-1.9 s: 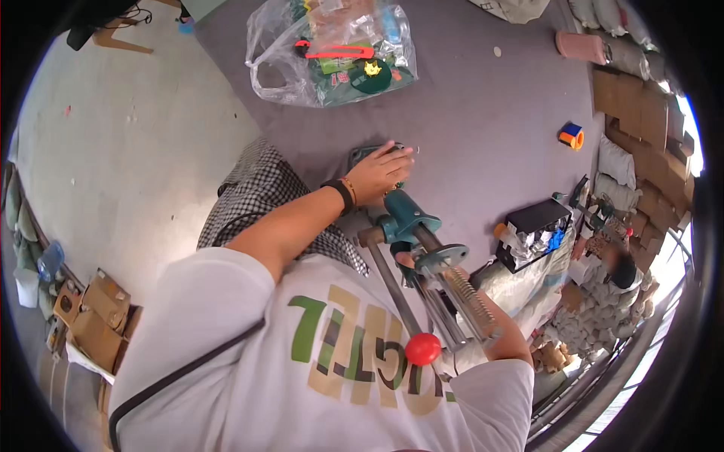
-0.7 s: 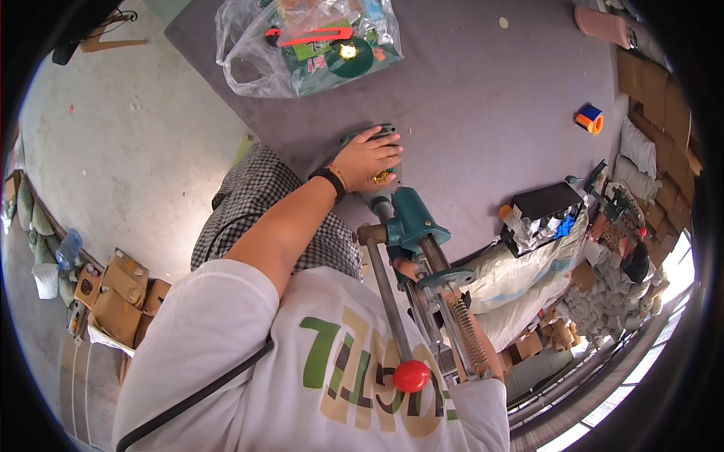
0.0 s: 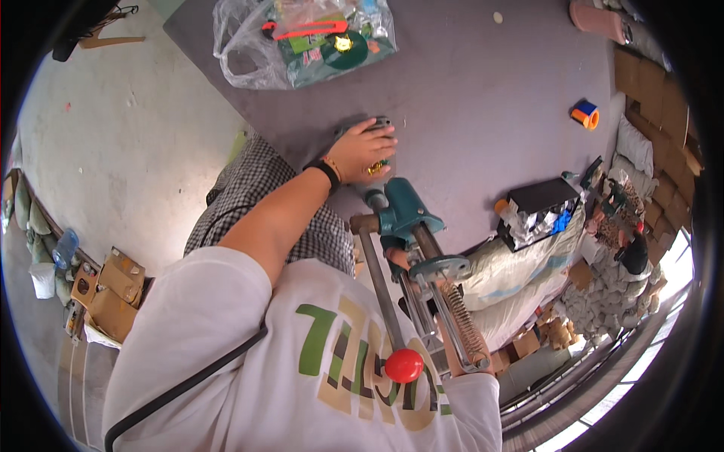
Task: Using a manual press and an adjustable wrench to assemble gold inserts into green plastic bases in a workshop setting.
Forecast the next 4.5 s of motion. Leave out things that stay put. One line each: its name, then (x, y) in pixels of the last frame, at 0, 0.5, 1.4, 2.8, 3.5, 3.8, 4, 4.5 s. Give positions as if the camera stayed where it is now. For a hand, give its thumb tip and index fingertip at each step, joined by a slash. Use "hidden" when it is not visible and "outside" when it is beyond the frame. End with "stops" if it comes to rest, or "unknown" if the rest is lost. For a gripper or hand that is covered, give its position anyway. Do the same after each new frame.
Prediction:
teal manual press with red-knobbed lever: (403, 215) (387, 218) (394, 209) stops
left hand: (385, 169)/(390, 153) (384, 170)/(389, 152) (389, 174)/(394, 156) (378, 174)/(401, 149) (380, 176)/(393, 158) (378, 178)/(387, 161) (377, 174)/(385, 158) (376, 185)/(389, 170)
right hand: (410, 252)/(399, 220) (383, 250)/(384, 234) (400, 229)/(389, 223) (391, 234)/(388, 221) (388, 234)/(387, 216) (388, 234)/(387, 215) (388, 234)/(387, 213) (400, 215)/(390, 210)

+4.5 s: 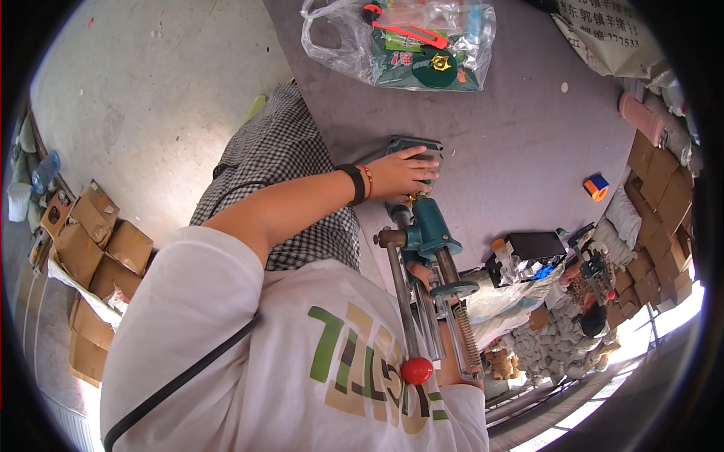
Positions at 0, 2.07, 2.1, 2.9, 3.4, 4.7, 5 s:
left hand: (409, 201)/(426, 191) (421, 187)/(431, 182) (422, 185)/(432, 181) (425, 176)/(429, 167) (418, 156)/(423, 149) (421, 145)/(422, 135) (425, 158)/(428, 156)
right hand: (428, 239)/(417, 230) (427, 254)/(435, 240) (432, 253)/(437, 236) (407, 248)/(421, 249) (403, 246)/(418, 243) (405, 263)/(404, 270) (402, 249)/(421, 264)

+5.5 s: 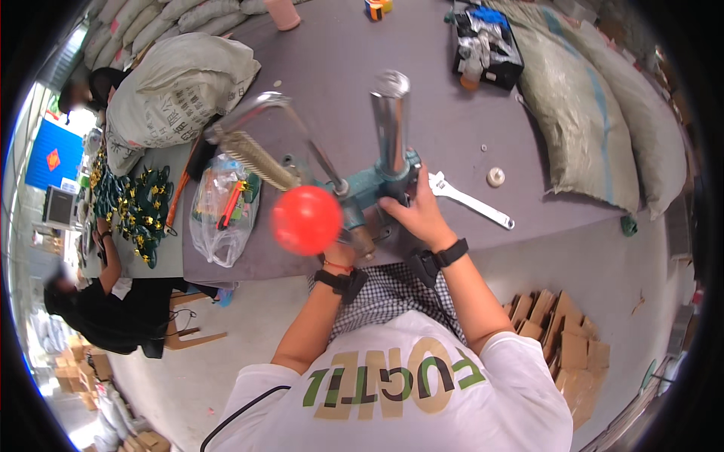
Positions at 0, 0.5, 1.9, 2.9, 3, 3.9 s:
teal manual press with red-knobbed lever: (362, 190) (341, 196) (326, 174) stops
left hand: (326, 220)/(332, 211) (312, 220)/(312, 210) (325, 221)/(314, 211) (324, 223)/(316, 209) (327, 224)/(318, 209) (293, 237)/(279, 228)
right hand: (385, 196)/(406, 155) (373, 205)/(388, 184) (365, 196)/(388, 173) (368, 197)/(389, 182) stops

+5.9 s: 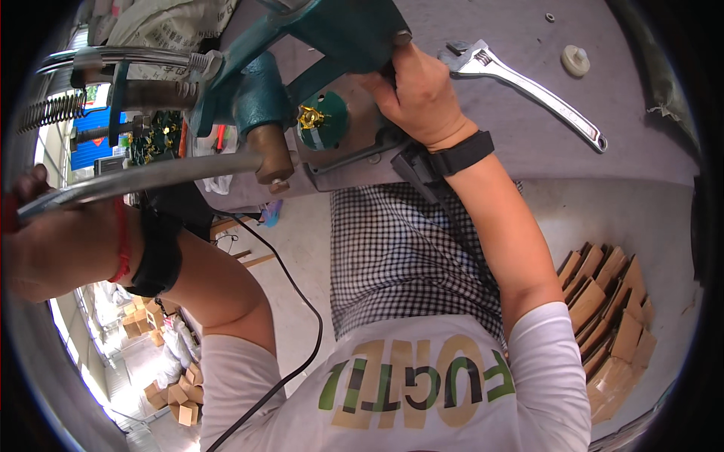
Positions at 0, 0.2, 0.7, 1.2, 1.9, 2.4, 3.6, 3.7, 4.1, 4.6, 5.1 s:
teal manual press with red-knobbed lever: (281, 62) (282, 61) (285, 61) (283, 62) (284, 62) (283, 63) (284, 65) (284, 62) (318, 62) (359, 50) (375, 54)
silver adjustable wrench: (529, 88) (529, 88) (529, 88) (529, 88) (529, 88) (529, 88) (529, 88) (529, 88) (529, 88) (523, 67) outside
right hand: (352, 77)/(376, 41) (352, 78)/(373, 44) (356, 78)/(381, 41) (352, 80)/(376, 42) (351, 79)/(378, 44) (352, 78)/(378, 47) (360, 81)/(376, 40) (360, 80)/(377, 40) (419, 93)/(429, 51) (525, 74)/(511, 41) (547, 2)/outside

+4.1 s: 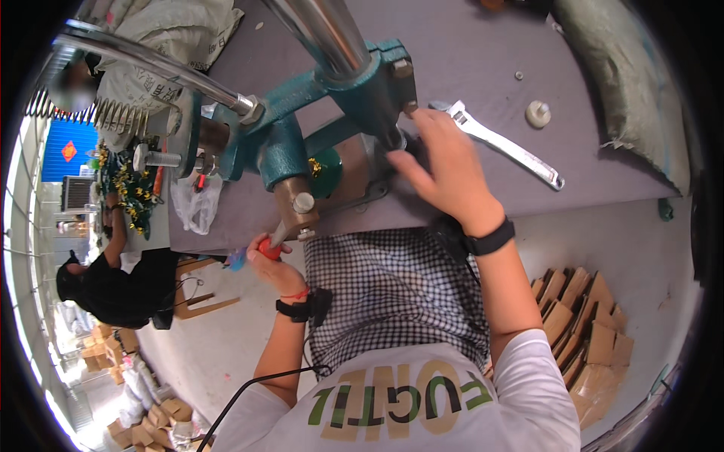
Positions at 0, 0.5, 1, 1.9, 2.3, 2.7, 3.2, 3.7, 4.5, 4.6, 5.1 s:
teal manual press with red-knobbed lever: (305, 113) (346, 106) (362, 112) (376, 126) (376, 124) (382, 123) (374, 129) (376, 122) (388, 134) (379, 133) (368, 119)
silver adjustable wrench: (498, 142) (489, 124) (535, 72) (484, 108) (528, 102) (540, 58) (492, 97) (525, 99) (510, 99) (496, 99) (518, 86)
left hand: (248, 253)/(267, 235) (260, 249)/(273, 232) (269, 251)/(278, 234) (270, 258)/(280, 239) (270, 259)/(280, 240) (273, 257)/(283, 238) (269, 260)/(278, 241) (271, 255)/(281, 236) (273, 261)/(281, 240) (271, 261)/(278, 240) (271, 254)/(280, 235)
right hand: (403, 152)/(415, 116) (490, 130)/(481, 102) (523, 90)/(504, 56) (471, 115)/(470, 125) (524, 117)/(533, 112) (524, 72)/(554, 58) (479, 109)/(481, 115) (518, 108)/(534, 113) (496, 106)/(506, 110) (485, 108)/(488, 117) (516, 99)/(537, 102)

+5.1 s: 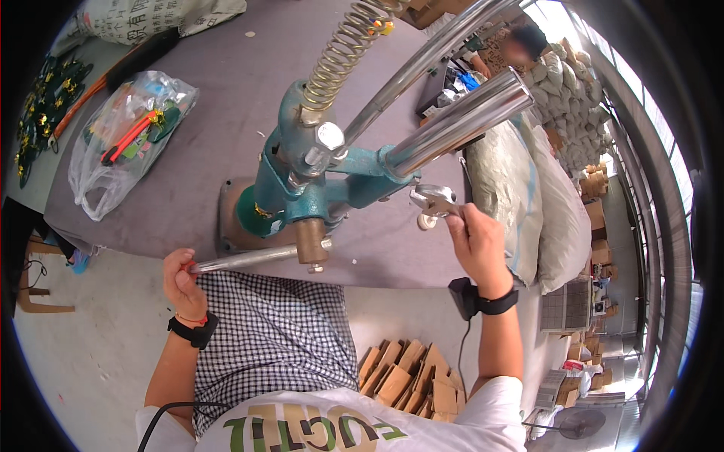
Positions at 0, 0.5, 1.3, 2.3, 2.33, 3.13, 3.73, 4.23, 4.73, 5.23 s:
teal manual press with red-knobbed lever: (321, 183) (328, 193) (319, 188) (332, 192) (332, 191) (335, 183) (329, 186) (333, 178) (340, 185) (332, 183)
silver adjustable wrench: (450, 209) (460, 194) (430, 199) (414, 220) (413, 219) (466, 223) (408, 213) (413, 208) (416, 213) (429, 221)
right hand: (448, 217)/(457, 221) (458, 202)/(476, 200) (424, 203)/(432, 211) (408, 223)/(410, 224) (406, 223)/(405, 221) (439, 221)/(463, 223) (405, 221)/(416, 221) (410, 218)/(421, 222) (414, 220)/(420, 223) (433, 227)/(445, 232)

